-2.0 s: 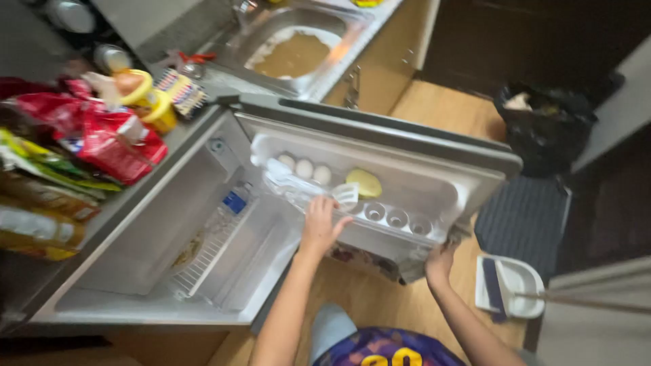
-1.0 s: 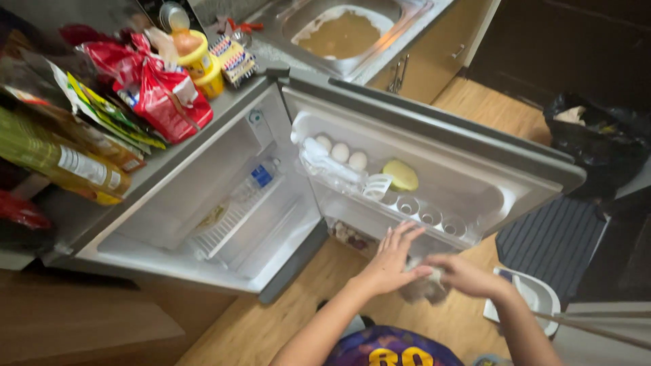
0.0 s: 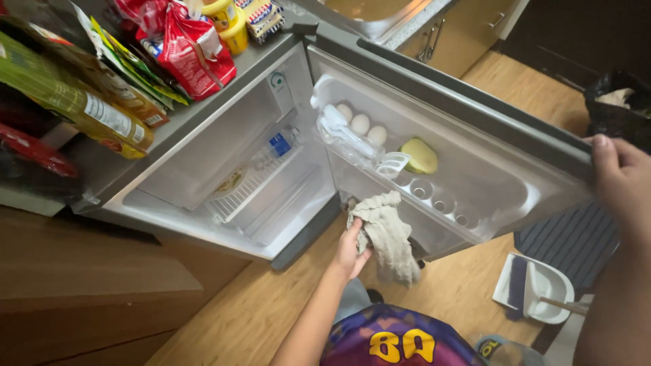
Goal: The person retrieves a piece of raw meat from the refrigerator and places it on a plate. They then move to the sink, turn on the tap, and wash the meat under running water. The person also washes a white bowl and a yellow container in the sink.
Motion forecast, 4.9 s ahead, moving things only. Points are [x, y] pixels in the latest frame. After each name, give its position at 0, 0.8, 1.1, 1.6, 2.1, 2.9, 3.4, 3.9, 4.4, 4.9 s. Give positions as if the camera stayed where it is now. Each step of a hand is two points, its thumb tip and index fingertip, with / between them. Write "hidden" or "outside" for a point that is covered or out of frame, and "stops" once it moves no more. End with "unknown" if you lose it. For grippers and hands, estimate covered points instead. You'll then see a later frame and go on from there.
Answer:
gray refrigerator door: [437, 153] [345, 205] [309, 215] [297, 253] [297, 253] [303, 193] [250, 197] [217, 140] [227, 138] [227, 138]
gray cleaning cloth: [387, 232] [330, 256] [299, 263] [238, 249] [253, 220] [409, 142] [343, 106] outside outside [274, 20]
left hand: [358, 217]/[374, 211] [329, 232]/[333, 227] [292, 238]/[299, 234] [228, 254]/[239, 214] [241, 237]/[232, 178] [288, 278]/[268, 235] [293, 148]/[277, 119] [367, 40]/[336, 3] outside [299, 38]/[278, 35]
right hand: [604, 146]/[585, 149] [373, 249]/[335, 233] [338, 265]/[297, 243] [272, 264]/[284, 229] [269, 265]/[266, 193] [416, 127]/[409, 112] [345, 92]/[340, 95] outside outside [288, 34]/[278, 20]

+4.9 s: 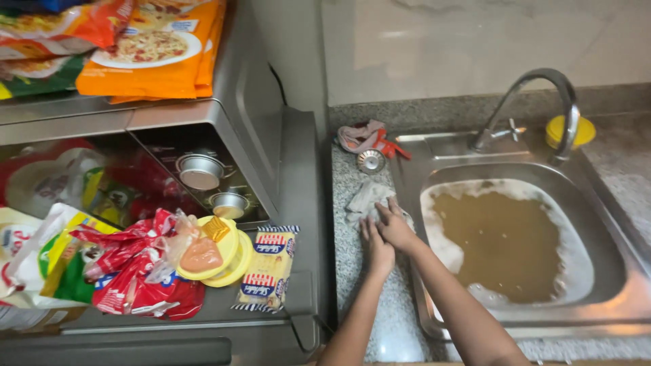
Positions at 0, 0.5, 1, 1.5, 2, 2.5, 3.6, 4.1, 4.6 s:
gray refrigerator door: [153, 351] [153, 351] [153, 351] [153, 351] outside outside outside outside outside
translucent freezer compartment door: outside outside outside outside outside outside outside outside [207, 317]
left hand: [387, 233]/[367, 216] [403, 234]/[381, 208] [340, 351]/[332, 288] outside outside outside outside outside [170, 287]/[140, 285]
right hand: [377, 223]/[378, 202] [396, 218]/[398, 196] [358, 282]/[351, 260] outside outside outside outside outside outside

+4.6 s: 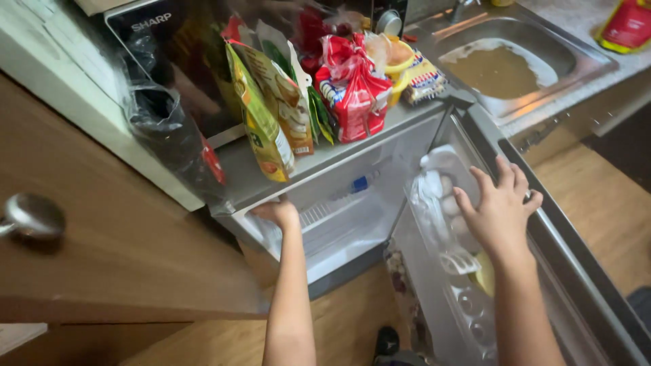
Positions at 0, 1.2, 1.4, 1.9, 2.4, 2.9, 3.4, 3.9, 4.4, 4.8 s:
gray refrigerator door: [524, 259] [476, 184] stops
translucent freezer compartment door: [331, 188] [362, 223] [376, 226] [405, 199] [433, 209] stops
white plate with raw meat: hidden hidden hidden hidden hidden hidden [368, 175] [363, 167] [356, 192] [376, 221]
left hand: [281, 186]/[250, 198] [359, 272]/[338, 256] [382, 278]/[364, 241] [409, 263]/[403, 231] [376, 206]/[376, 189] [349, 159]/[347, 151] [353, 163]/[349, 156] [340, 165]/[339, 157] [336, 213]/[333, 196] [347, 243]/[341, 218]
right hand: [455, 194]/[473, 173] [349, 204]/[378, 178] [360, 221]/[365, 187] [341, 193]/[351, 172] [368, 154]/[372, 151] [373, 148]/[377, 139] [377, 152]/[371, 155] [370, 172]/[371, 167] [374, 212]/[383, 206] [412, 234]/[398, 223]

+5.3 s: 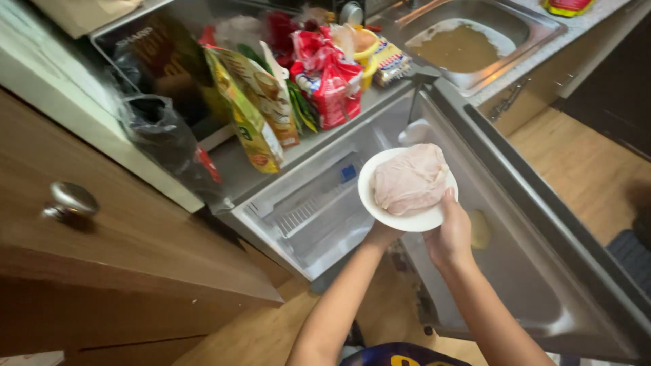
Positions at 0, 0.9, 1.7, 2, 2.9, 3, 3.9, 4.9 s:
gray refrigerator door: [509, 224] [509, 224] [509, 224] [509, 224] [426, 243] [398, 237] [322, 204] [419, 131]
translucent freezer compartment door: [392, 168] [320, 201] [311, 189] [303, 194] [303, 194] [303, 194] hidden hidden
white plate with raw meat: [408, 186] [399, 216] [409, 229] [437, 241] [465, 173] [447, 177] [417, 178] [558, 102]
left hand: [411, 204]/[395, 181] [296, 223]/[289, 198] [301, 193]/[268, 184] [381, 174]/[354, 150] [423, 192]/[415, 168] [400, 191]/[391, 166] [339, 178]/[338, 155] [494, 107]/[507, 104]
right hand: [451, 189]/[430, 175] [442, 214]/[419, 200] [460, 233]/[431, 222] [494, 251]/[460, 232] [514, 160]/[473, 143] [497, 160]/[459, 145] [461, 161]/[431, 159] [600, 90]/[562, 95]

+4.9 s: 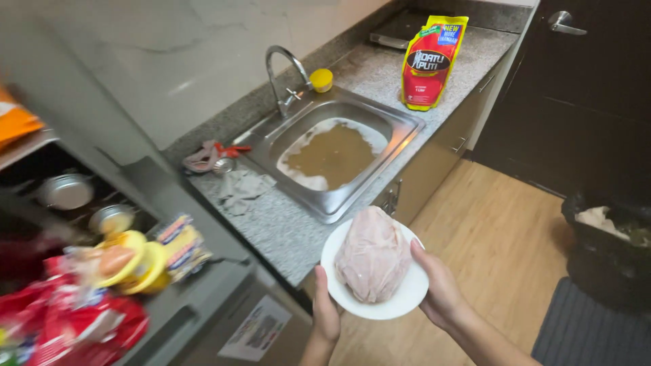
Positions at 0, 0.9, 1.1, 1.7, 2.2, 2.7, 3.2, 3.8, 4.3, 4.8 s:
white plate with raw meat: [374, 264] [377, 155] [393, 140] [457, 110] [438, 92] [430, 91] [438, 56] [438, 56] [438, 56] hidden
red and yellow Datu Puti pouch: [430, 64] [430, 64] [430, 64] [430, 64] [430, 64] [430, 64] [430, 64] [408, 63] [361, 84] [300, 138]
left hand: [315, 270]/[341, 252] [343, 155]/[352, 155] [363, 136]/[369, 137] [452, 114]/[435, 110] [439, 80]/[432, 83] [430, 78]/[426, 84] [455, 59]/[441, 42] [378, 79]/[378, 79] [329, 101]/[333, 101] [265, 157]/[271, 157]
right hand: [415, 244]/[387, 243] [400, 130]/[387, 140] [414, 121]/[403, 126] [471, 91]/[463, 97] [442, 80]/[439, 85] [428, 78]/[428, 82] [455, 39]/[440, 47] [432, 42]/[426, 45] [382, 62]/[376, 70] [317, 105]/[307, 111]

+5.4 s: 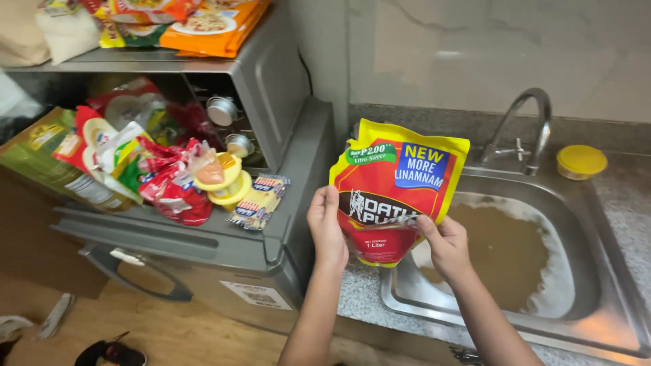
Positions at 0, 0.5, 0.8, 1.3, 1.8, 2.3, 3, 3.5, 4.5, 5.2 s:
red and yellow Datu Puti pouch: [392, 195] [301, 173] [103, 196] outside outside [55, 110] [41, 118] outside hidden hidden
left hand: [329, 189]/[338, 190] [203, 182]/[206, 157] [0, 194]/outside [4, 245]/outside [23, 187]/[27, 166] [86, 177]/[79, 156] [57, 163]/[54, 156] outside [444, 282]/[455, 272] [647, 309]/[650, 308]
right hand: [424, 221]/[415, 211] [344, 221]/[335, 197] [138, 235]/[140, 205] outside outside outside/[3, 100] [8, 172]/[4, 151] [40, 179]/[44, 158] [458, 266]/[467, 247] [647, 326]/[642, 309]

